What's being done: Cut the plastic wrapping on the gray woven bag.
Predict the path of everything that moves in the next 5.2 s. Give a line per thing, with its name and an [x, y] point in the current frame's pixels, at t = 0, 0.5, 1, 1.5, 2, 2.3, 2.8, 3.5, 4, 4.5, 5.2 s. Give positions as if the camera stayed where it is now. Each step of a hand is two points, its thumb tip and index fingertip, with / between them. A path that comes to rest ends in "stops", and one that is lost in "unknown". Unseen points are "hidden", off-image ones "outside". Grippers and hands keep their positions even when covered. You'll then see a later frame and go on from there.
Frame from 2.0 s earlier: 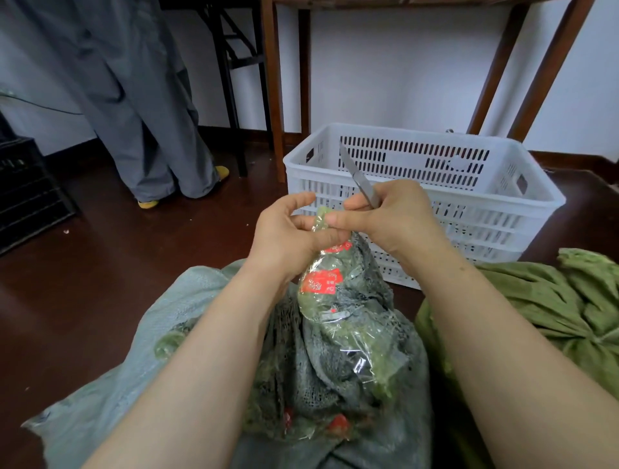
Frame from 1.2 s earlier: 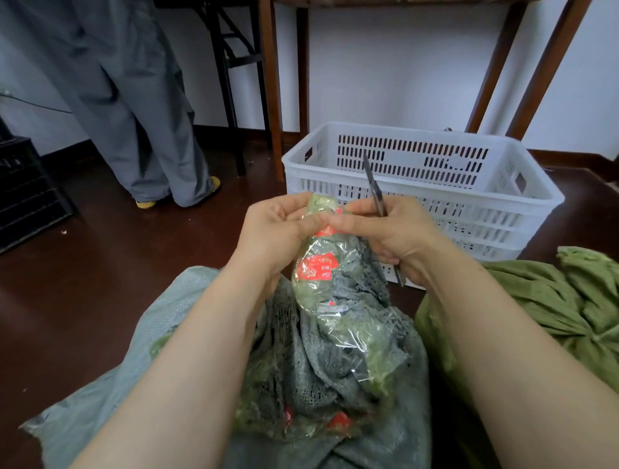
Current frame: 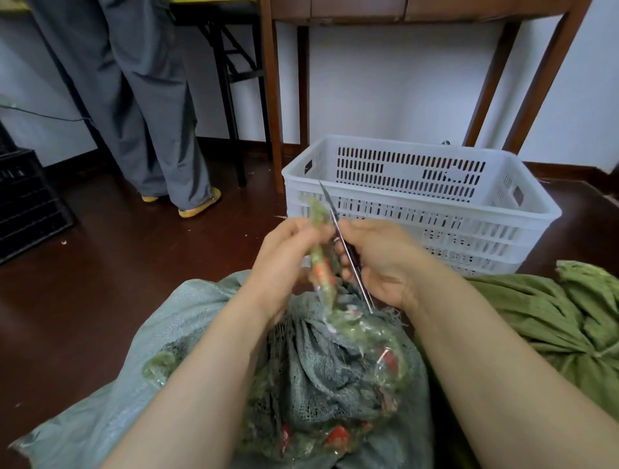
gray woven bag with plastic-taped rim: [314, 372] [312, 370] [315, 363] [310, 368] [301, 369] [300, 367] [314, 370] [304, 372] stops
slim metal utility knife: [347, 250] [377, 227] [342, 223] [322, 225] [345, 221] [358, 219] [375, 246] [375, 213] [380, 232] [346, 234] [326, 241]
left hand: [329, 233]/[330, 233] [326, 242]/[315, 235] [305, 227]/[308, 230] [292, 225]/[292, 223] [268, 219]/[268, 213] [269, 221]/[269, 215] [311, 223]/[292, 204] [299, 223]/[306, 242] [305, 233]/[318, 223] [301, 241]/[302, 239] [300, 245]/[305, 244]
right hand: [336, 225]/[322, 239] [366, 206]/[351, 213] [343, 215]/[340, 235] [335, 229]/[338, 250] [337, 254]/[331, 266] [361, 223]/[357, 241] [338, 233]/[351, 239] [340, 221]/[346, 227] [351, 228]/[351, 239] [333, 241]/[339, 253] [325, 236]/[327, 260]

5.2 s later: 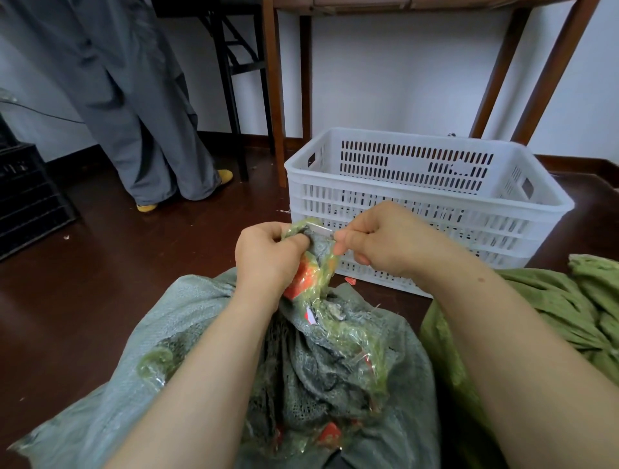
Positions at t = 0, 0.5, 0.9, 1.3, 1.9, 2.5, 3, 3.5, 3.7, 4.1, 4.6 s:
gray woven bag with plastic-taped rim: [309, 369] [312, 372] [312, 371] [312, 369] [305, 357] [307, 366] [307, 367] [306, 374] [301, 367] [308, 370] [313, 369]
slim metal utility knife: [331, 233] [365, 209] [385, 230] [380, 212] [390, 224] [346, 232] [342, 246] [329, 258] [357, 255] [415, 248] [384, 240]
left hand: [303, 238]/[309, 237] [318, 237]/[317, 242] [328, 240]/[332, 227] [346, 274]/[359, 238] [311, 235]/[309, 221] [322, 256]/[314, 227] [311, 247]/[329, 223] [299, 243]/[325, 209] [280, 223]/[297, 189] [323, 251]/[328, 233] [353, 258]/[342, 263]
right hand: [329, 229]/[332, 253] [329, 211]/[344, 224] [345, 231]/[346, 229] [348, 214]/[345, 210] [343, 235]/[359, 240] [343, 236]/[346, 248] [365, 245]/[370, 253] [342, 258]/[349, 259] [365, 274]/[369, 281] [411, 274]/[431, 275] [329, 257]/[354, 261]

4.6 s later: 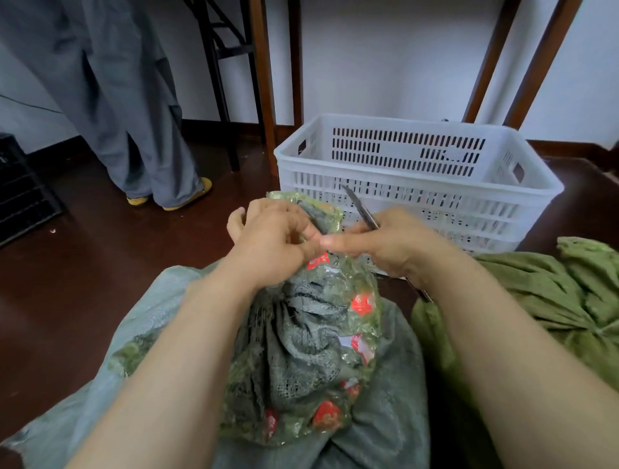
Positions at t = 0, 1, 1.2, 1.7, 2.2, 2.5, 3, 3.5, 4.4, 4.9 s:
slim metal utility knife: [372, 224] [356, 213] [369, 217] [388, 216] [335, 229] [335, 236] [328, 249] [327, 253] [381, 207] [385, 227]
left hand: [341, 243]/[330, 249] [317, 211]/[310, 229] [318, 225]/[307, 207] [325, 244]/[304, 200] [325, 247]/[307, 195] [326, 254]/[311, 182] [314, 267]/[299, 171] [311, 264]/[309, 170] [324, 238]/[301, 165] [329, 251]/[331, 207]
right hand: [316, 242]/[343, 247] [329, 225]/[335, 232] [332, 228]/[333, 234] [359, 205]/[355, 203] [337, 224]/[350, 239] [353, 228]/[371, 239] [349, 249]/[352, 253] [350, 253]/[354, 258] [332, 194]/[356, 213] [343, 212]/[352, 220]

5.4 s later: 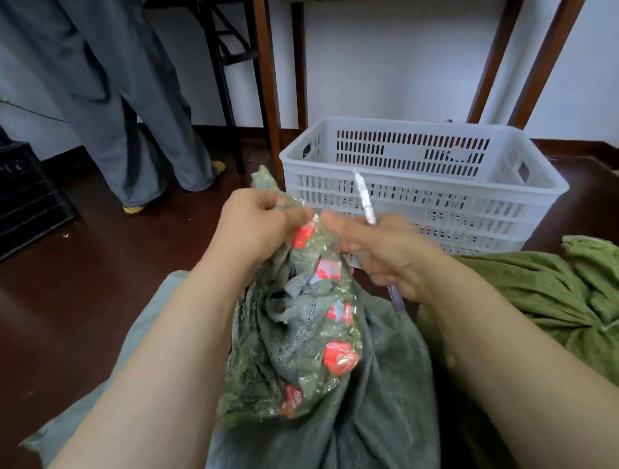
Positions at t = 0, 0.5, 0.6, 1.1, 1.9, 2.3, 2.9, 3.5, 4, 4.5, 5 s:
gray woven bag with plastic-taped rim: [300, 340] [308, 353] [309, 362] [311, 356] [315, 367] [307, 364] [316, 356] [316, 359] [316, 366] [312, 343] [308, 363]
slim metal utility knife: [375, 232] [392, 228] [391, 244] [346, 223] [346, 239] [369, 247] [402, 258] [380, 206] [388, 253] [389, 204] [381, 242]
left hand: [311, 211]/[297, 227] [326, 240]/[316, 242] [323, 262]/[312, 258] [336, 262]/[310, 236] [341, 251]/[335, 233] [287, 217]/[296, 186] [315, 231]/[316, 235] [349, 250]/[330, 204] [348, 284]/[308, 242] [334, 245]/[311, 212] [321, 280]/[327, 271]
right hand: [315, 214]/[329, 239] [347, 253]/[354, 257] [346, 257]/[362, 267] [343, 224]/[359, 249] [368, 230]/[379, 237] [376, 274]/[383, 277] [352, 223]/[363, 260] [340, 189]/[336, 215] [340, 260]/[341, 253] [351, 228]/[363, 229] [357, 253]/[366, 250]

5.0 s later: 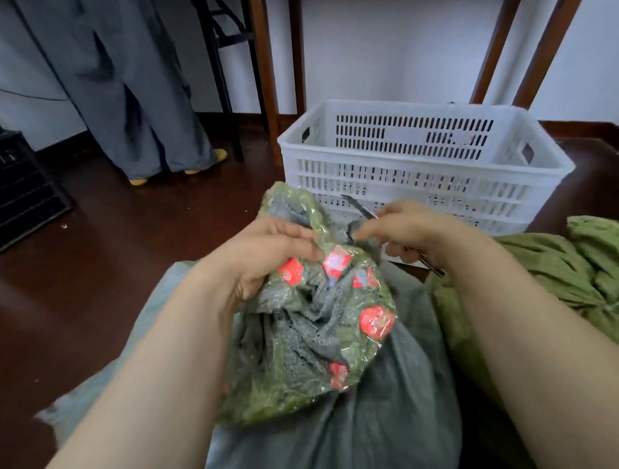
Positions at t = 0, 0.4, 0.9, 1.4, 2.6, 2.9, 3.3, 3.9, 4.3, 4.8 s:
gray woven bag with plastic-taped rim: [309, 346] [314, 348] [319, 346] [318, 348] [302, 347] [303, 346] [307, 340] [329, 330] [300, 343] [311, 341]
slim metal utility knife: [382, 224] [385, 195] [364, 233] hidden [354, 248] [388, 250] [370, 275] [444, 168] [402, 203] [366, 210]
left hand: [321, 264]/[327, 254] [335, 212]/[327, 243] [341, 217]/[325, 235] [324, 230]/[326, 243] [284, 210]/[278, 228] [289, 196]/[286, 218] [342, 234]/[330, 177] [338, 234]/[333, 198] [292, 231]/[278, 237] [320, 244]/[308, 226]
right hand: [358, 236]/[367, 233] [391, 198]/[386, 201] [374, 224]/[383, 240] [354, 227]/[360, 227] [369, 244]/[384, 255] [337, 251]/[349, 264] [324, 249]/[334, 262] [407, 149]/[422, 151] [354, 214]/[369, 229] [318, 222]/[329, 223]

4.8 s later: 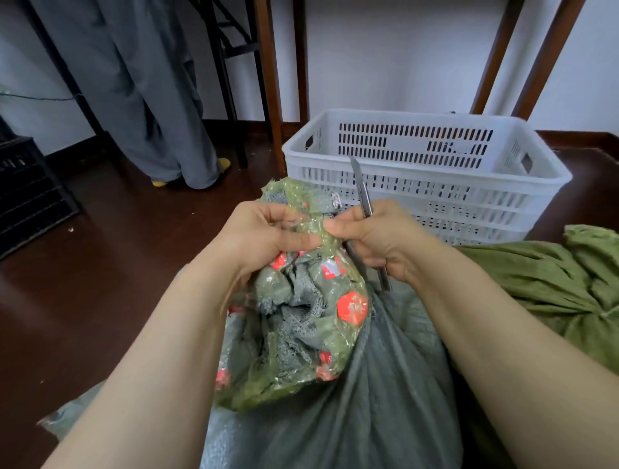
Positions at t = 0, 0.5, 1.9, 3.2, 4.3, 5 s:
gray woven bag with plastic-taped rim: [314, 343] [319, 337] [316, 335] [310, 337] [315, 320] [318, 322]
slim metal utility knife: [368, 218] [375, 209] [348, 216] [351, 271] [376, 174] [339, 199]
left hand: [324, 249]/[312, 232] [320, 205]/[293, 199] [335, 183]/[334, 220] [264, 190]/[264, 219] [332, 210]/[309, 210] [308, 183]/[314, 202]
right hand: [322, 228]/[333, 230] [330, 211]/[335, 212] [351, 208]/[365, 224] [375, 262]/[386, 285] [338, 182]/[346, 187] [340, 188]/[356, 219]

